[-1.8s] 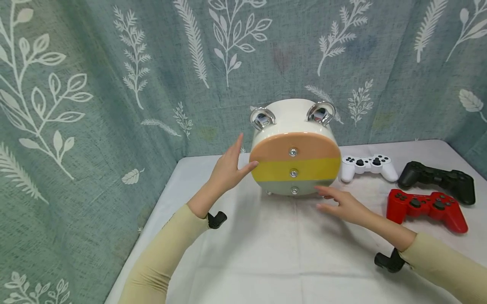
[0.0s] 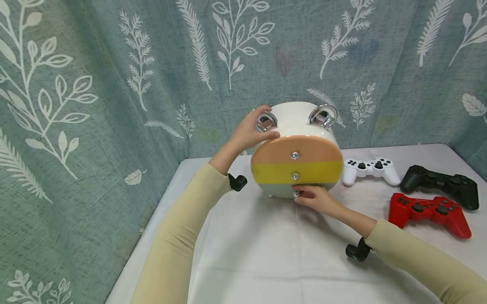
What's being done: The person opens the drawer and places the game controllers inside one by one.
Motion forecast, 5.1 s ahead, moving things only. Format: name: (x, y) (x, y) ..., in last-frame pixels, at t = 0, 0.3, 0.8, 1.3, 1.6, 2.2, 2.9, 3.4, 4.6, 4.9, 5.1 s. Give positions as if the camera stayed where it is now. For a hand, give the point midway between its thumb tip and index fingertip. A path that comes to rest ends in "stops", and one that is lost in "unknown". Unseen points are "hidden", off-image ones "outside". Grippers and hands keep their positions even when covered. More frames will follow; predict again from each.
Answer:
pale green drawer: (294, 191) (294, 191) (294, 191) (294, 192) (295, 195) (297, 198) (297, 207) (299, 212) (300, 221) stops
right hand: (284, 195) (283, 195) (284, 195) (284, 198) (283, 202) (283, 210) (285, 224) (287, 235) (287, 248) (289, 250) (292, 247)

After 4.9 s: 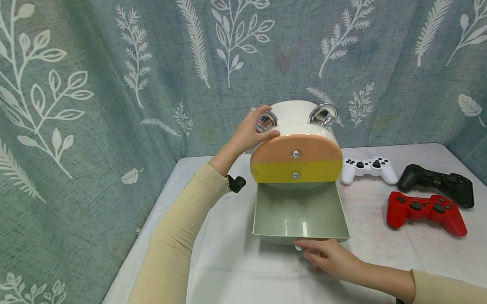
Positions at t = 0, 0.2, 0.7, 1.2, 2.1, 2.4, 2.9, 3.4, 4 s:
red game controller: (426, 209) (426, 209) (426, 209) (426, 209) (426, 209) (426, 209) (426, 209) (426, 210) (416, 195)
right hand: (289, 249) (292, 246) (311, 212) (341, 190) (395, 188) (398, 202) (399, 208) (403, 209) (395, 193)

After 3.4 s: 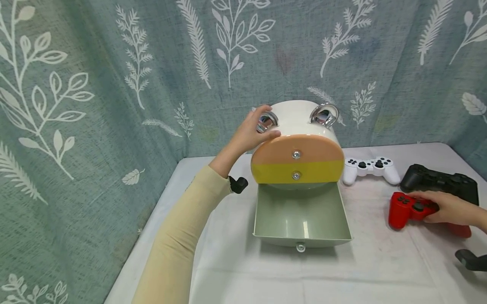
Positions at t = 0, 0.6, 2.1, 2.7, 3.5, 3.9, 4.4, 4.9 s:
red game controller: (429, 210) (419, 195) (349, 193) (315, 200) (297, 206) (294, 210) stops
right hand: (405, 209) (398, 193) (328, 189) (297, 197) (279, 204) (277, 206) stops

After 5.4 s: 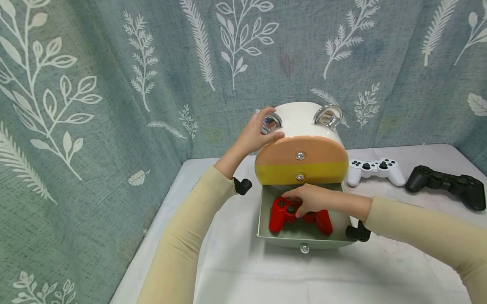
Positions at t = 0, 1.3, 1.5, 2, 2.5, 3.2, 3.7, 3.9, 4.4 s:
pale green drawer: (305, 223) (305, 223) (305, 223) (306, 223) (306, 221) (303, 215) (304, 208) (304, 206) (302, 202)
right hand: (280, 207) (293, 262) (294, 258) (292, 252) (292, 247) (288, 234) (289, 224) (289, 221) (288, 212)

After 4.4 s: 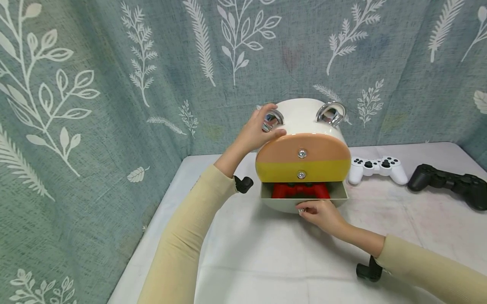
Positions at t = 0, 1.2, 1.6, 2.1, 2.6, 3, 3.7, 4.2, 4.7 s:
pale green drawer: (304, 200) (302, 192) (301, 190) (302, 189) (299, 191) (299, 191) (299, 191) (299, 191) hidden
yellow drawer: (303, 171) (303, 171) (303, 171) (303, 171) (303, 171) (303, 170) (303, 173) (303, 178) (305, 185)
right hand: (289, 211) (287, 197) (288, 193) (288, 192) (291, 185) (287, 174) (287, 177) (288, 187) (288, 199)

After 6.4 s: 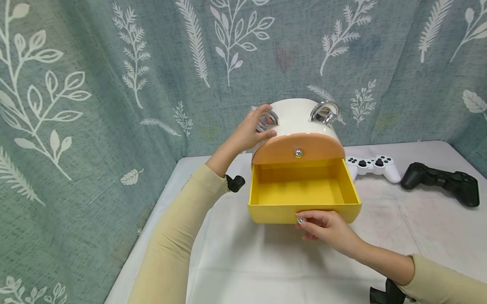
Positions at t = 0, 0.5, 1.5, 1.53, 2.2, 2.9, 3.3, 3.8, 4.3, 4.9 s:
right hand: (289, 222) (290, 224) (324, 190) (326, 186) (355, 138) (368, 155) (360, 159) (355, 166) (355, 170) (362, 167)

